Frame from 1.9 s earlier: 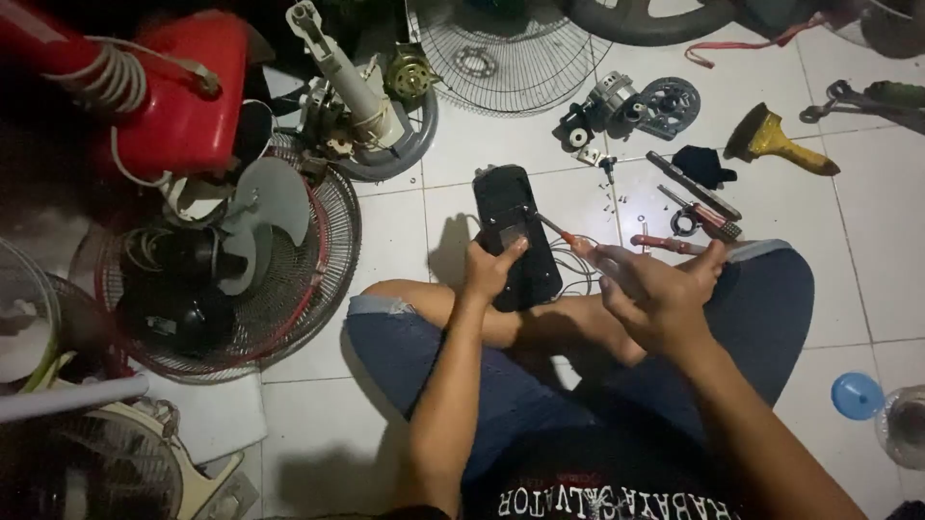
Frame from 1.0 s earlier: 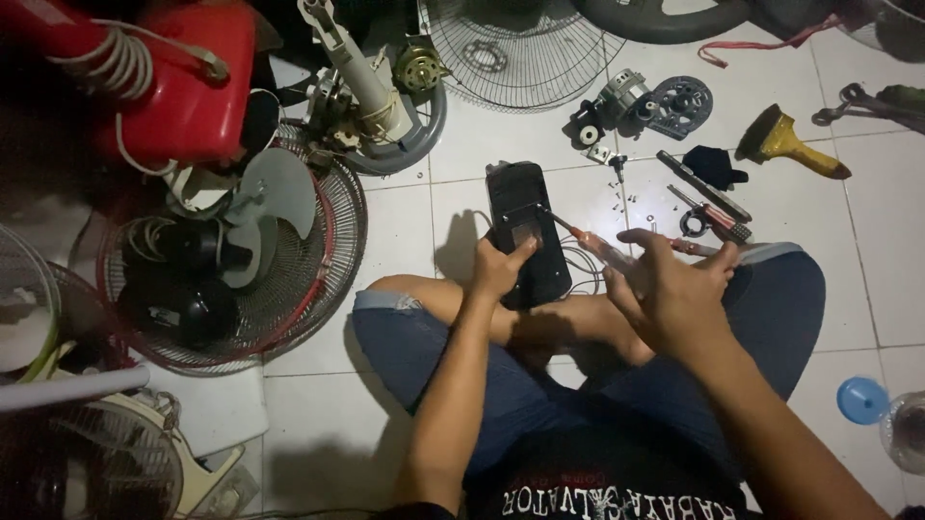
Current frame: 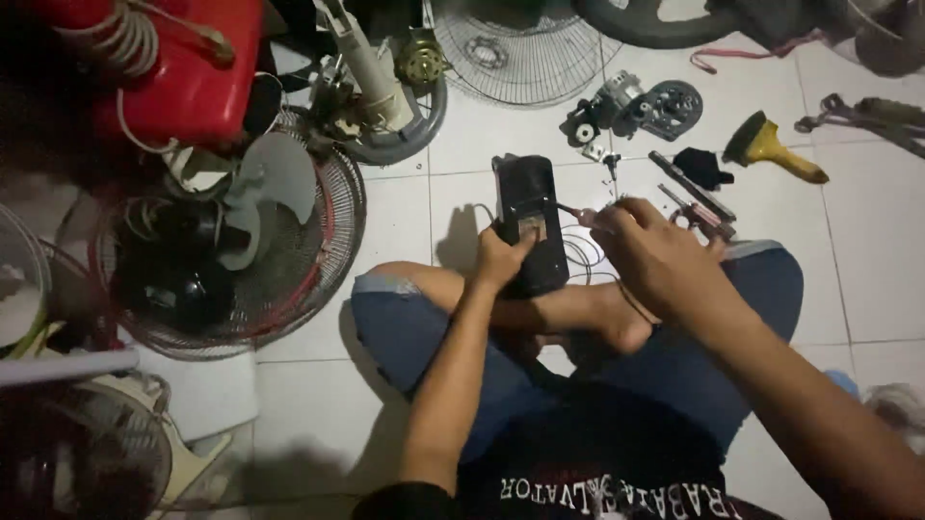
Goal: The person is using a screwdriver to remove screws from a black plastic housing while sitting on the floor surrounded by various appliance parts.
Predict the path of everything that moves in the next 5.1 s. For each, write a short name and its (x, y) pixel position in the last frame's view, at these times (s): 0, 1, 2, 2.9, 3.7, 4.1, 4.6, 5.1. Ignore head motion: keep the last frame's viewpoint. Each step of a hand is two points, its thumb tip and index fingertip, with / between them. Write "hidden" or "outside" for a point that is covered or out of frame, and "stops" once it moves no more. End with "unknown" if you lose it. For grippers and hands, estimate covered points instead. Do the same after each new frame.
orange and clear-handled screwdriver: (596, 221) (604, 229) (598, 224) (602, 222) (620, 242) (619, 256) (621, 254) (620, 244)
left hand: (535, 224)/(520, 245) (539, 233)/(521, 237) (538, 231)/(522, 242) (537, 237)/(527, 229) (546, 241)/(530, 229) (547, 242)/(529, 237) stops
right hand: (605, 241)/(599, 222) (611, 254)/(616, 203) (626, 261)/(622, 225) (624, 239)/(651, 237) (656, 282)/(641, 243) (646, 304)/(649, 265) (640, 298)/(642, 262) (649, 291)/(643, 235)

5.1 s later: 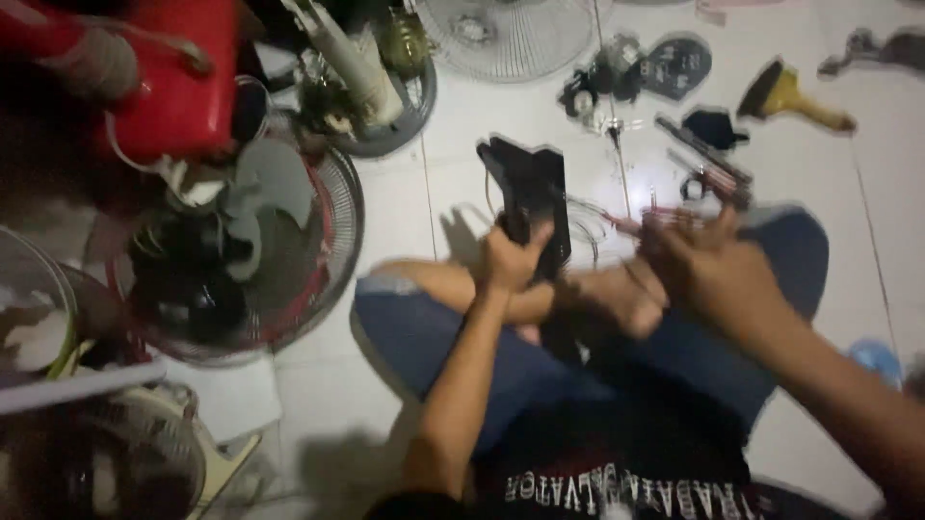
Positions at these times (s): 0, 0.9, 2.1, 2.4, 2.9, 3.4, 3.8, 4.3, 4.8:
orange and clear-handled screwdriver: (626, 225) (613, 240) (582, 283) (584, 279) (586, 286) (599, 306) (595, 280) stops
left hand: (548, 232)/(526, 227) (554, 235)/(528, 254) (557, 240)/(528, 215) (553, 239)/(533, 215) (559, 244)/(533, 220) (552, 243)/(528, 218) (556, 245)/(529, 221) (553, 244)/(535, 225) (563, 242)/(533, 221)
right hand: (661, 273)/(648, 214) (632, 265)/(643, 257) (600, 312)/(596, 280) (605, 307)/(603, 283) (599, 308)/(600, 291) (606, 332)/(621, 315) (610, 314)/(606, 280) (615, 313)/(611, 282) (610, 326)/(606, 292)

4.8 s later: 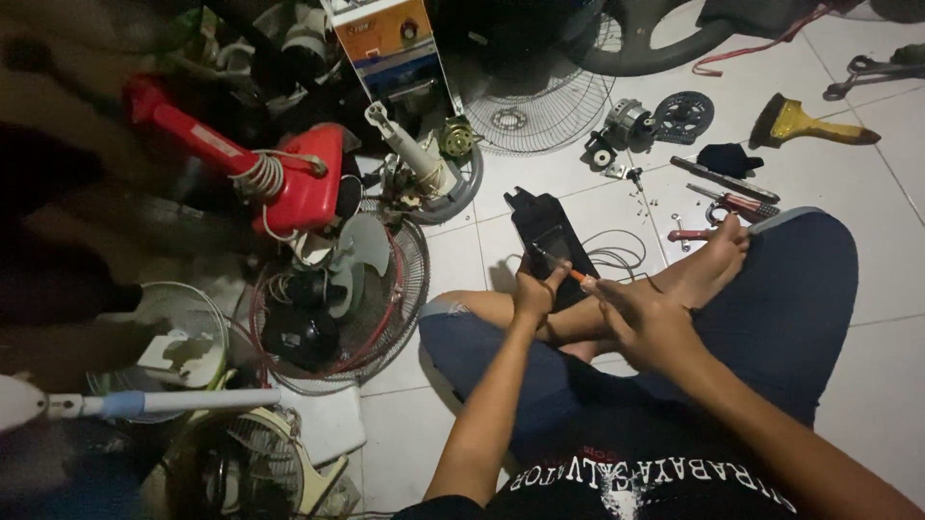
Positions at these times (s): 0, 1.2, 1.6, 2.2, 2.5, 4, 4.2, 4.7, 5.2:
orange and clear-handled screwdriver: (585, 280) (582, 278) (587, 280) (578, 280) (584, 279) (573, 275) (580, 276) (599, 288) (613, 291)
right hand: (602, 313)/(595, 286) (596, 311)/(585, 278) (612, 323)/(598, 287) (603, 298)/(591, 279) (590, 303)/(588, 280) (594, 303)/(602, 267) (609, 305)/(627, 282) (629, 331)/(642, 293) (654, 303)/(654, 280)

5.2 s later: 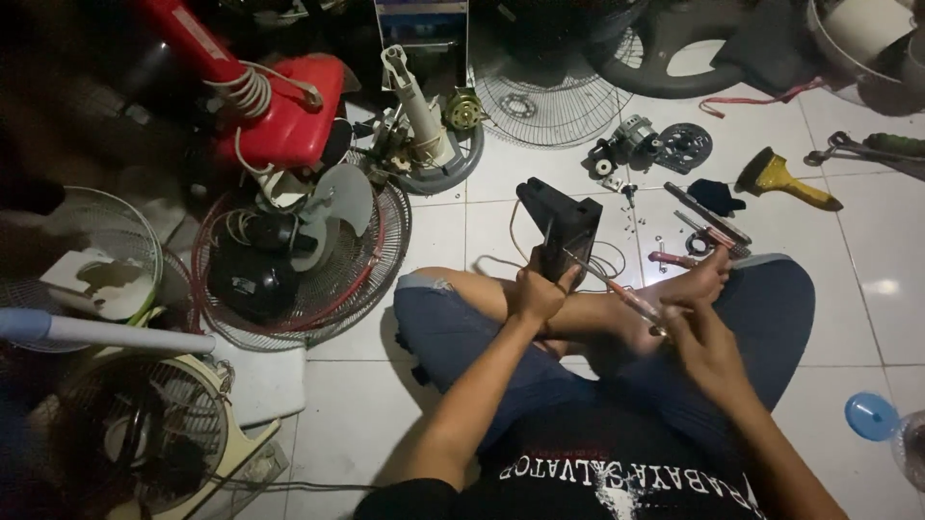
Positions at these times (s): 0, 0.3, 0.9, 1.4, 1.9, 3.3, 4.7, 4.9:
orange and clear-handled screwdriver: (623, 295) (622, 295) (623, 286) (619, 274) (620, 277) (618, 295) stops
right hand: (664, 312)/(664, 292) (651, 337)/(654, 311) (647, 320)/(668, 299) (657, 302)/(659, 272) (646, 301)/(654, 280) (653, 334)/(646, 321) (638, 329)/(654, 318) (640, 319)/(637, 340)

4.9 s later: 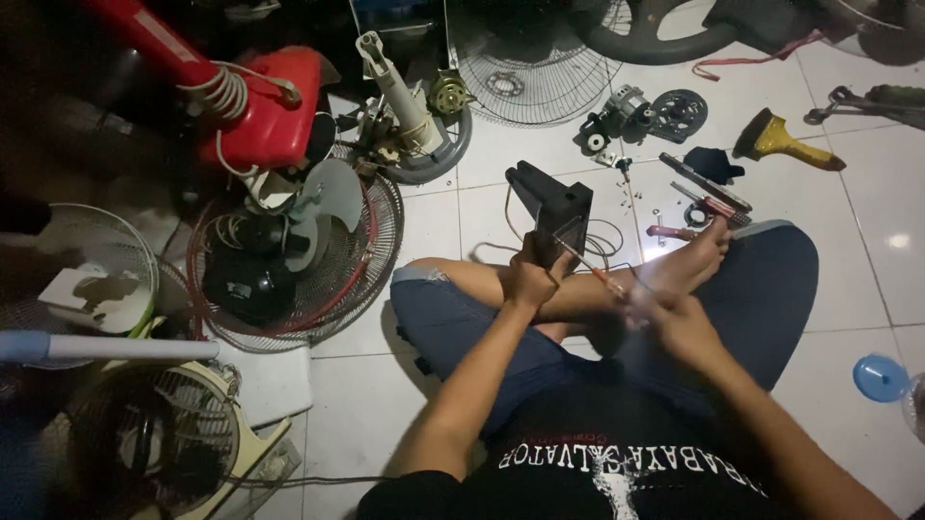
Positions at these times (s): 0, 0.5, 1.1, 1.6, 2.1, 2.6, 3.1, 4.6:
black plastic housing: (556, 217) (563, 219) (561, 218) (560, 220) (537, 221) (516, 215) (518, 229) (530, 219)
orange and clear-handled screwdriver: (608, 283) (613, 294) (615, 295) (617, 287) (627, 287) (725, 229) (621, 206) (604, 219)
small metal bracket plate: (607, 157) (607, 157) (607, 157) (607, 157) (607, 157) (607, 157) (607, 157) (598, 133)
left hand: (573, 253)/(544, 242) (571, 257)/(544, 241) (570, 258)/(545, 243) (571, 260)/(547, 247) (556, 238)/(524, 232) (524, 217)/(505, 211) (525, 211)/(505, 225) (531, 198)/(519, 216)
right hand: (631, 299)/(629, 320) (642, 299)/(636, 312) (639, 293)/(633, 317) (630, 290)/(635, 297) (644, 292)/(638, 300) (736, 259)/(730, 257) (637, 229)/(633, 216) (605, 175)/(606, 163)

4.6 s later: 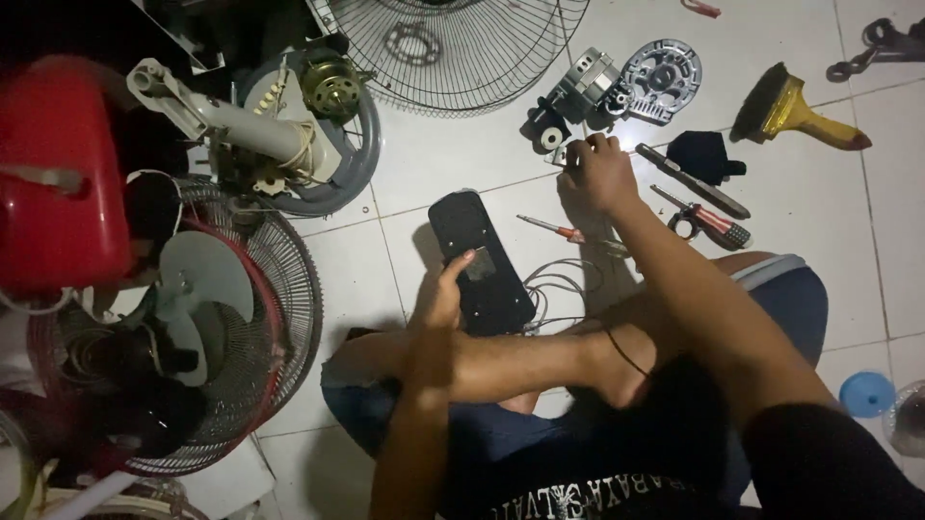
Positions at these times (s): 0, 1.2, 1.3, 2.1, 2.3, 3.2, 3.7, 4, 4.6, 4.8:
black plastic housing: (480, 264) (492, 294) (495, 311) (527, 340) (528, 334) (502, 334) (506, 329) (484, 323) (485, 311) (485, 302)
small metal bracket plate: (564, 155) (546, 350) (545, 400) (508, 403) (499, 392) (477, 376) (486, 358) (452, 333) (465, 320) (465, 305)
left hand: (477, 247)/(465, 248) (491, 289)/(466, 246) (495, 306)/(469, 259) (528, 337)/(503, 284) (525, 336)/(500, 284) (485, 322)/(459, 273) (493, 302)/(458, 253) (463, 290)/(437, 269) (480, 273)/(427, 250) (479, 272)/(429, 252)
right hand: (572, 172)/(572, 152) (558, 304)/(573, 270) (553, 333)/(568, 299) (538, 329)/(530, 314) (537, 323)/(526, 306) (498, 324)/(512, 278) (516, 306)/(513, 278) (541, 287)/(539, 239) (599, 255)/(604, 250) (610, 223)/(602, 217)

